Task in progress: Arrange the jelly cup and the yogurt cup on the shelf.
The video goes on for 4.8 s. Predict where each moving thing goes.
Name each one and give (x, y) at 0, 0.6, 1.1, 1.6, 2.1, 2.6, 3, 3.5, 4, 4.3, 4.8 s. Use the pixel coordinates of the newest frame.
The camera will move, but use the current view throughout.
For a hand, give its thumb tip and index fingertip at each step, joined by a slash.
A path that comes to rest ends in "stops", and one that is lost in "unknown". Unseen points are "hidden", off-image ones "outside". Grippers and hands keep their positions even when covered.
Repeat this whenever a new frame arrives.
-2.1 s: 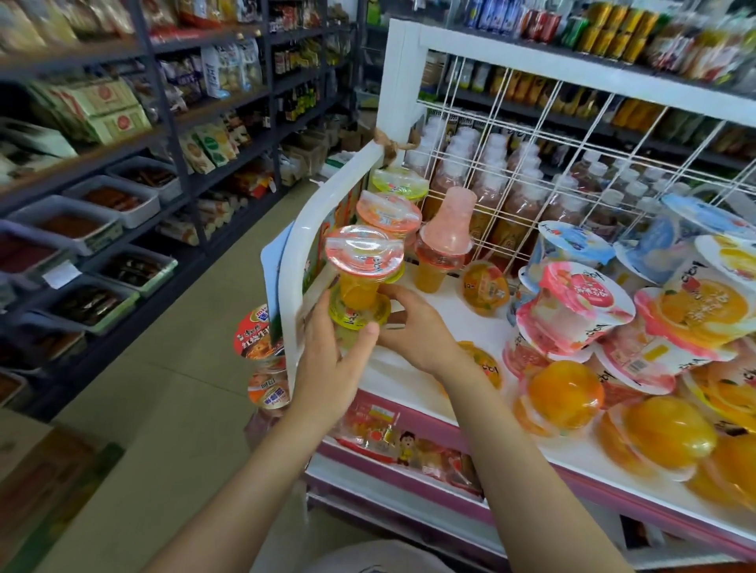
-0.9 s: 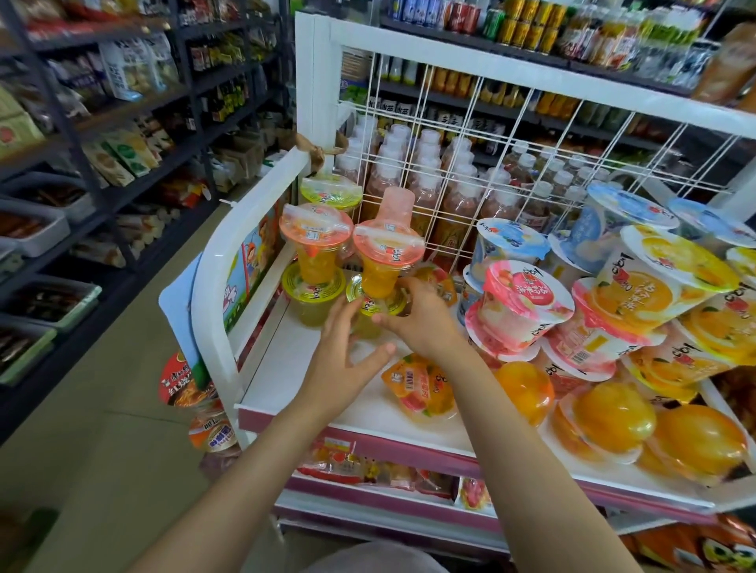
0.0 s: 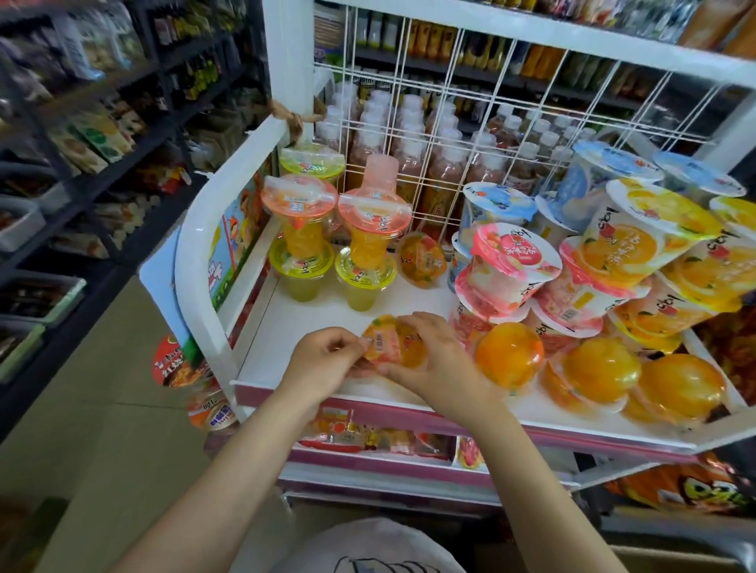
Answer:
orange jelly cup: (393, 344) (280, 328) (296, 317) (299, 311) (290, 316) (274, 334) (274, 334) (285, 339) stops
orange jelly cup: (422, 258) (422, 258) (422, 258) (419, 254) (403, 288) (378, 347) (308, 306) (293, 301) (292, 307) (290, 307) (285, 307)
left hand: (364, 342)/(366, 356) (274, 334)/(285, 346) (325, 331)/(314, 311) (324, 329)/(318, 307) (326, 330)/(317, 308) (321, 339)/(329, 325) (299, 317)/(287, 291) (295, 315)/(270, 265) (288, 334)/(260, 295) (287, 338)/(257, 299) (297, 362)/(258, 308)
right hand: (378, 367)/(398, 316) (314, 331)/(314, 323) (408, 267)/(422, 279) (406, 273)/(415, 276) (415, 301)/(416, 309) (409, 342)/(411, 351) (330, 339)/(336, 337) (295, 329)/(318, 281) (298, 341)/(310, 296) (299, 346)/(308, 297) (297, 350)/(319, 296)

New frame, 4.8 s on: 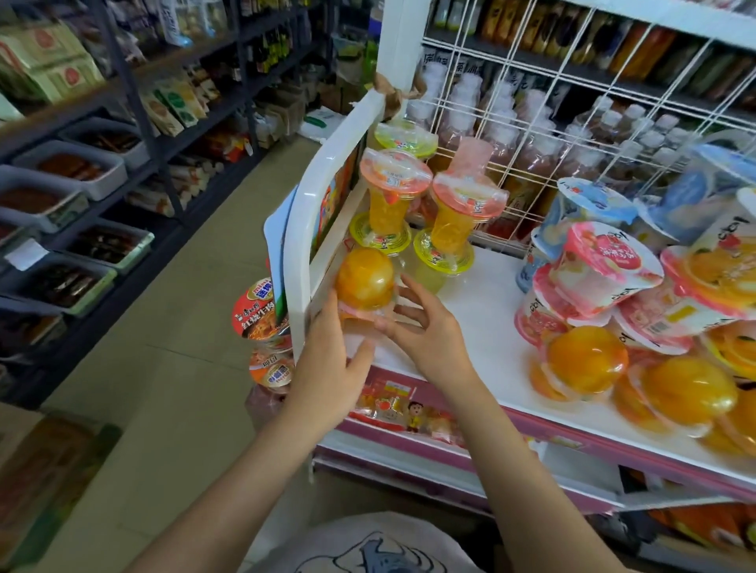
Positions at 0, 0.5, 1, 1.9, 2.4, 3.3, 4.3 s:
stacked pair of deep orange jelly cups: (581, 364) (581, 364) (548, 355) (438, 301) (428, 301) stops
stacked pair of yellow-orange jelly cups: (679, 393) (679, 393) (679, 393) (679, 393) (679, 393) (667, 391) (563, 359)
left hand: (374, 334)/(344, 276) (559, 375)/(543, 327) (536, 375)/(528, 333) (410, 330)/(412, 304) (422, 339)/(426, 311) (652, 414)/(656, 365) (567, 385)/(561, 345)
right hand: (374, 322)/(399, 275) (591, 386)/(651, 376) (535, 386)/(566, 351) (434, 335)/(456, 297) (449, 337)/(476, 302) (664, 422)/(688, 390) (554, 389)/(578, 352)

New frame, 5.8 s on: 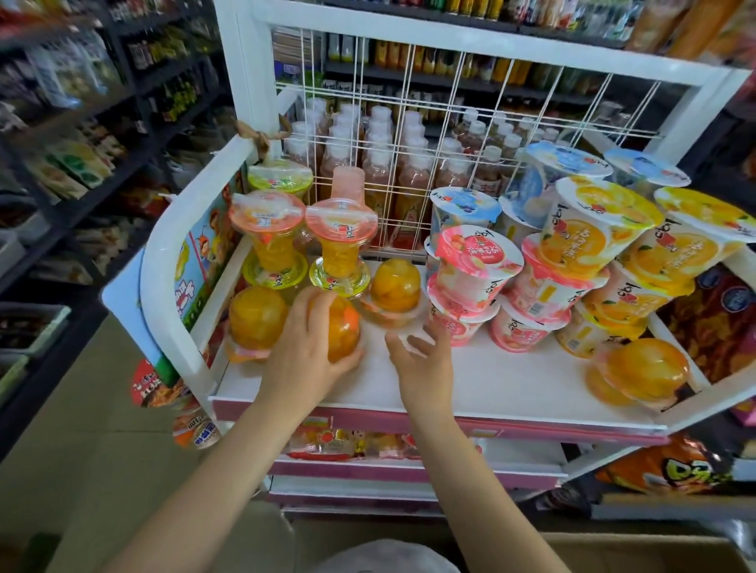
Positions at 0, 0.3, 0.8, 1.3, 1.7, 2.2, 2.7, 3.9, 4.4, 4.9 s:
stacked pair of yellow-orange jelly cups: (395, 291) (395, 290) (394, 282) (395, 279) (396, 262) (397, 249) (397, 244) stops
left hand: (363, 347)/(334, 293) (364, 352)/(334, 299) (365, 347)/(333, 294) (368, 346)/(336, 294) (367, 346)/(336, 293) (367, 344)/(333, 293) (367, 342)/(333, 290) (366, 344)/(335, 292) (364, 344)/(334, 292) (534, 370)/(524, 347)
right hand: (392, 334)/(421, 321) (397, 316)/(382, 325) (395, 306)/(385, 316) (395, 302)/(383, 315) (395, 286)/(384, 296) (394, 272)/(385, 281) (392, 270)/(381, 276) (378, 274)/(399, 255) (383, 271)/(399, 258) (613, 365)/(603, 352)

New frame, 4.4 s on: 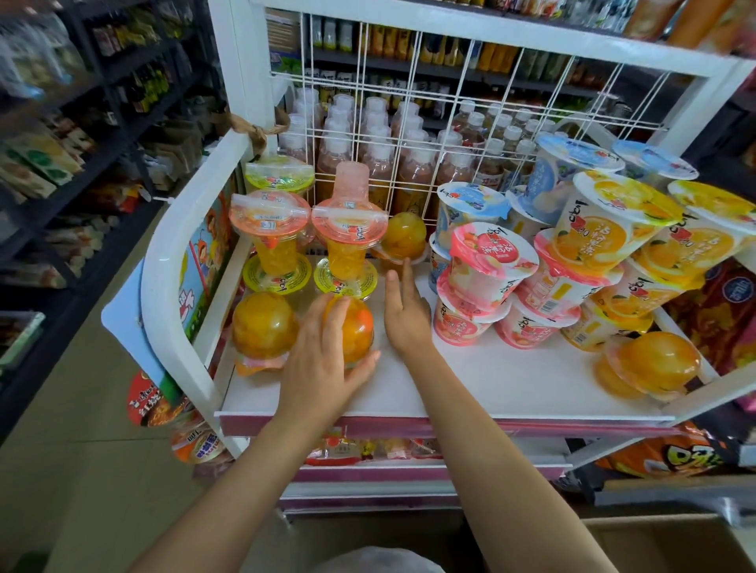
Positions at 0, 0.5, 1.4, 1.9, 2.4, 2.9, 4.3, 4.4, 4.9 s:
stacked pair of orange jelly cups: (651, 365) (651, 365) (588, 361) (431, 346) (410, 308) (402, 286) stops
left hand: (378, 350)/(343, 296) (557, 372)/(543, 347) (591, 387)/(585, 347) (438, 377)/(424, 335) (374, 346)/(346, 299) stops
right hand: (391, 272)/(404, 257) (636, 364)/(621, 350) (580, 390)/(609, 360) (427, 379)/(451, 338) (404, 338)/(432, 304) (393, 311)/(425, 281) (387, 312)/(392, 324) (386, 313)/(392, 307) (396, 313)/(392, 308)

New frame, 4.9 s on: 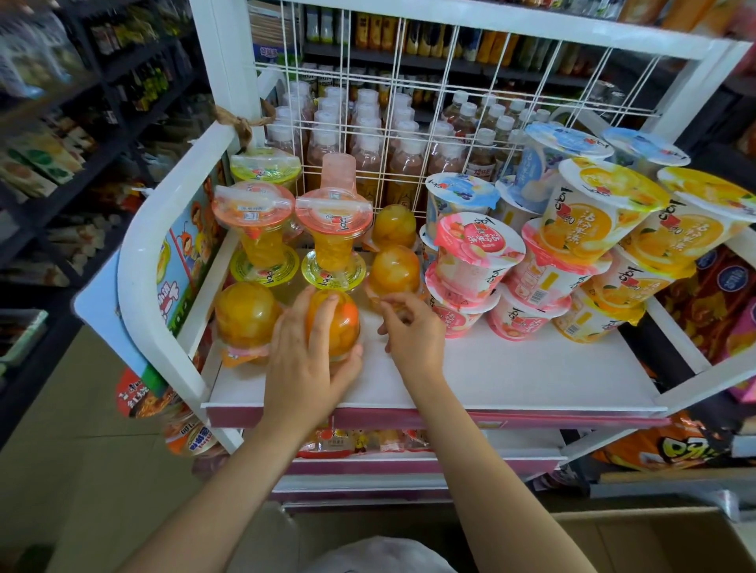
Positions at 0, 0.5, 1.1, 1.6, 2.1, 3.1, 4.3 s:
stack of yellow yogurt cups: (634, 271) (634, 271) (634, 271) (634, 271) (634, 271) (634, 271) (613, 267)
left hand: (359, 341)/(331, 294) (359, 343)/(330, 295) (358, 343)/(331, 294) (454, 337)/(440, 301) (455, 338)/(450, 306) (499, 337)/(489, 327) (584, 315)/(515, 276)
right hand: (384, 304)/(380, 300) (391, 316)/(401, 311) (371, 316)/(389, 303) (458, 341)/(479, 310) (484, 347)/(485, 315) (576, 324)/(595, 311) (574, 312)/(613, 300)

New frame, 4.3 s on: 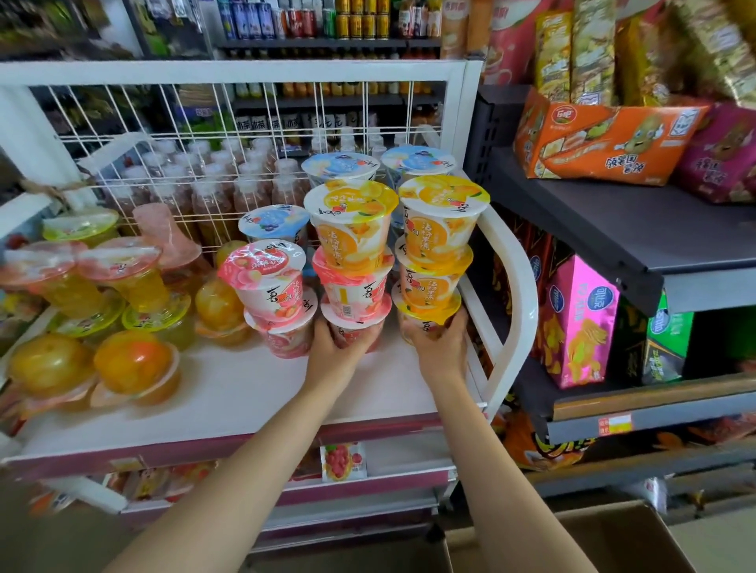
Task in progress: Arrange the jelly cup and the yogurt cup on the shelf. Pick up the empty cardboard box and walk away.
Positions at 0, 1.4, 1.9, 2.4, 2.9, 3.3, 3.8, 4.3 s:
orange jelly cup: (65, 401) (87, 385) (82, 387) (82, 395) (80, 392) (65, 399) (65, 399) hidden
orange jelly cup: (52, 366) (69, 359) (67, 360) (65, 367) (64, 366) (57, 366) (57, 366) hidden
stack of yellow yogurt cups: (431, 272) (414, 276) stops
left hand: (379, 322)/(341, 293) (82, 393)/(66, 350) (78, 391)/(63, 350) (96, 407)/(60, 354) (77, 400)/(55, 351) (21, 503)/(50, 450) outside/(287, 559) outside/(485, 563)
right hand: (402, 319)/(451, 302) (94, 402)/(161, 338) (99, 398)/(168, 335) (74, 426)/(146, 342) (114, 388)/(165, 339) (116, 471)/(156, 421) outside/(361, 568) (559, 561)/(554, 529)

